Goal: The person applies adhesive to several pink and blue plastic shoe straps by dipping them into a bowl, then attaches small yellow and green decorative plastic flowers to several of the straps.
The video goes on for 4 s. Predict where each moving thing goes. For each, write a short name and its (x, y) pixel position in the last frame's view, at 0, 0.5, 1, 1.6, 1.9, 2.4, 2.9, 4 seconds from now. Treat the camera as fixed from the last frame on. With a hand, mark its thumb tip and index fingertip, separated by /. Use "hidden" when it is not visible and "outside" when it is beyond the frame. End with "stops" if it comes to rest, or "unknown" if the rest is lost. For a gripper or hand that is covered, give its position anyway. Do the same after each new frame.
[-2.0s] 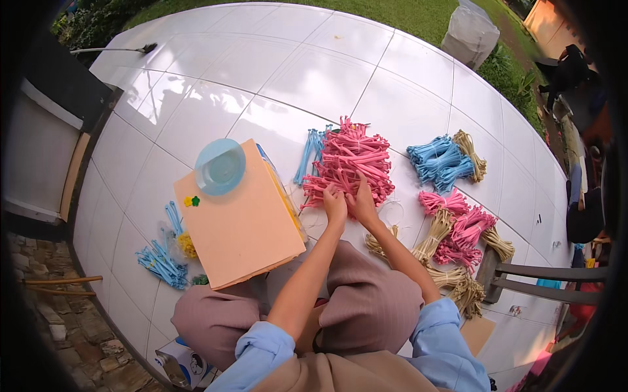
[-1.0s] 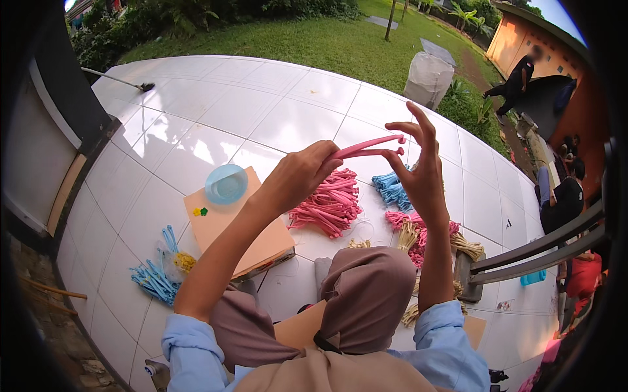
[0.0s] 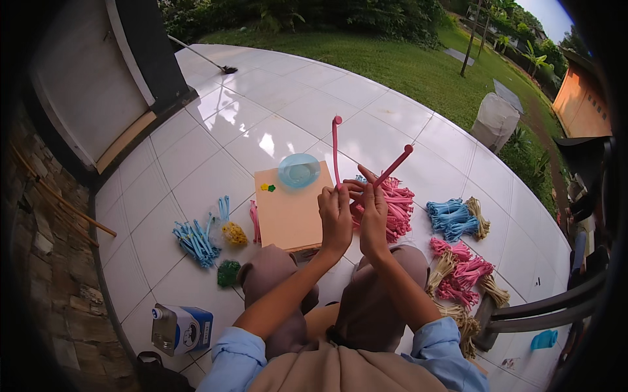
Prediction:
pink plastic shoe strap: (353, 192) (368, 175) (343, 192) (341, 208) (342, 203) stops
left hand: (344, 188)/(353, 189) (313, 157)/(312, 154) (307, 194)/(304, 190) (296, 219)/(296, 208) (321, 214)/(319, 206) (307, 216)/(314, 207) stops
right hand: (368, 182)/(359, 168) (379, 163)/(370, 155) (354, 189)/(346, 185) (351, 201)/(354, 193) (344, 201)/(348, 190) stops

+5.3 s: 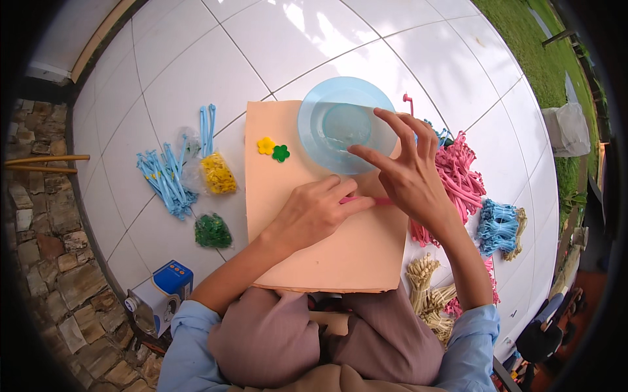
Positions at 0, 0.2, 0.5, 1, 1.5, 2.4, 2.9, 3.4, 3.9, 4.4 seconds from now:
pink plastic shoe strap: (384, 202) (382, 201) (380, 201) (383, 201) (402, 201) (403, 201) (461, 292) outside outside (503, 303)
left hand: (346, 208)/(366, 200) (346, 208)/(366, 200) (348, 206)/(361, 199) (346, 207)/(361, 200) (347, 207)/(369, 201) (344, 207)/(369, 199) (369, 252)/(370, 249) unknown
right hand: (391, 168)/(363, 148) (386, 171)/(362, 150) (364, 171)/(355, 146) (361, 169)/(352, 142) (410, 181)/(401, 162) (411, 185)/(429, 163) (483, 299)/(522, 236) unknown

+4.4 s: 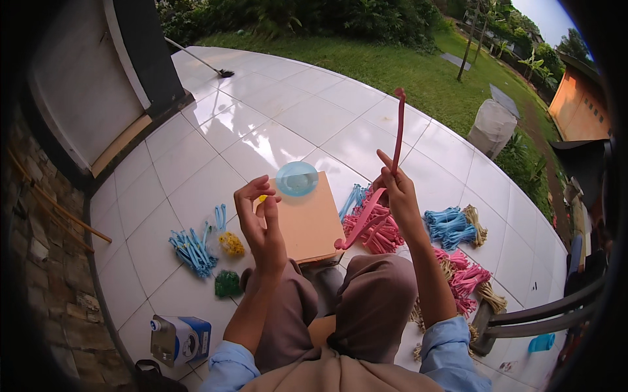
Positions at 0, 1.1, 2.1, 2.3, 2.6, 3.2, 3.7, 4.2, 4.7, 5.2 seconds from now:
pink plastic shoe strap: (381, 194) (333, 204) (336, 206) (335, 207) (333, 207) (333, 206) (341, 212) (316, 168) (218, 220) (248, 232)
left hand: (269, 197)/(266, 180) (306, 221)/(317, 207) (304, 222)/(314, 211) (304, 223)/(314, 211) (306, 223)/(315, 210) (306, 220)/(317, 209) (316, 222)/(319, 213) (263, 184)/(264, 171) (225, 221)/(225, 215) (249, 237)/(245, 232)
right hand: (383, 168)/(378, 155) (344, 210)/(337, 184) (345, 221)/(348, 193) (342, 224)/(345, 199) (339, 223)/(331, 208) (339, 221)/(328, 208) (353, 218)/(356, 194) (342, 162)/(332, 115) (213, 184)/(221, 164) (250, 243)/(264, 238)

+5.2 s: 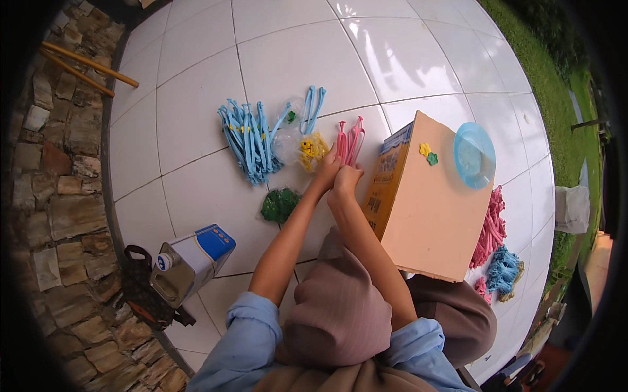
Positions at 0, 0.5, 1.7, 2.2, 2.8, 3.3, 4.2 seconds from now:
pink plastic shoe strap: hidden hidden (545, 246) (537, 298) (525, 278) (506, 292) (495, 277)
left hand: (341, 154)/(335, 142) (531, 193)/(533, 186) (538, 256)/(539, 244) (524, 302)/(515, 294) (515, 294)/(507, 285) (490, 299)/(491, 282) (490, 277)/(491, 275)
right hand: (341, 167)/(358, 165) (563, 186)/(568, 171) (543, 263)/(538, 253) (566, 305)/(576, 283) (523, 287)/(522, 264) (553, 293)/(552, 257) (515, 294)/(518, 265)

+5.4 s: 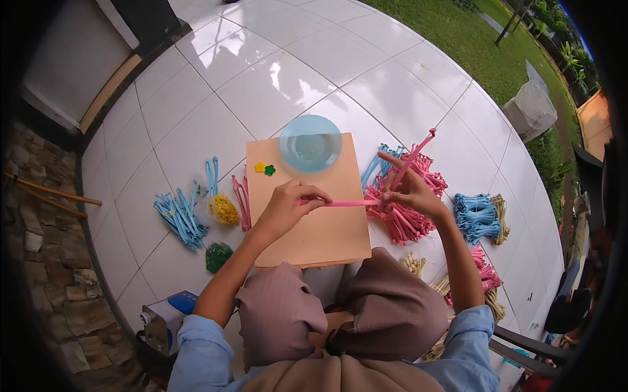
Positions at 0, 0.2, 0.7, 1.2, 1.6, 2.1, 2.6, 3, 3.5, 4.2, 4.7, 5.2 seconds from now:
pink plastic shoe strap: (376, 202) (368, 197) (365, 190) (365, 190) (364, 190) (362, 190) (352, 194) (361, 188) (363, 188) (361, 190) (350, 192) (351, 192)
left hand: (320, 204)/(326, 198) (315, 206)/(322, 199) (309, 204)/(321, 195) (308, 205)/(323, 198) (305, 208)/(326, 199) (313, 207)/(330, 196) stops
right hand: (383, 196)/(380, 157) (374, 195)/(368, 153) (369, 192)/(362, 150) (369, 194)/(366, 152) (368, 193)/(366, 146) (370, 193)/(380, 161) (361, 202)/(354, 182) (366, 189)/(381, 163) (372, 186)/(350, 192) (369, 186)/(355, 190) (324, 172)/(321, 157) (315, 172)/(317, 159)

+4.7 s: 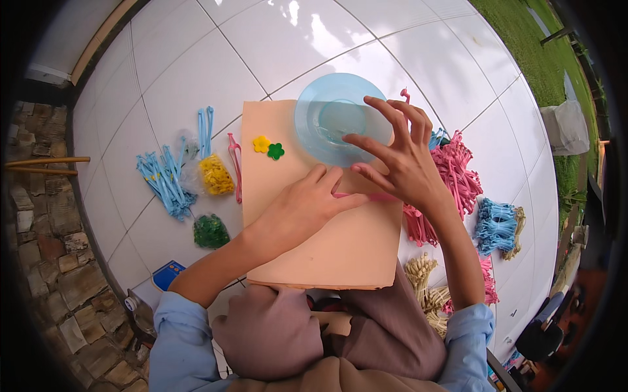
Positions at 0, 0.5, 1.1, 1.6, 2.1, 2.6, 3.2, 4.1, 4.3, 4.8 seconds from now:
pink plastic shoe strap: (387, 198) (388, 198) (395, 197) (397, 197) (412, 226) (556, 320) (541, 305) (447, 359) (413, 371) (422, 360)
left hand: (334, 211)/(363, 197) (332, 208)/(364, 194) (329, 205)/(363, 194) (329, 205)/(365, 193) (338, 221)/(345, 210) unknown
right hand: (357, 165)/(356, 141) (344, 162)/(348, 141) (403, 196)/(390, 189) (406, 198)/(397, 192) (430, 215)/(458, 187) unknown

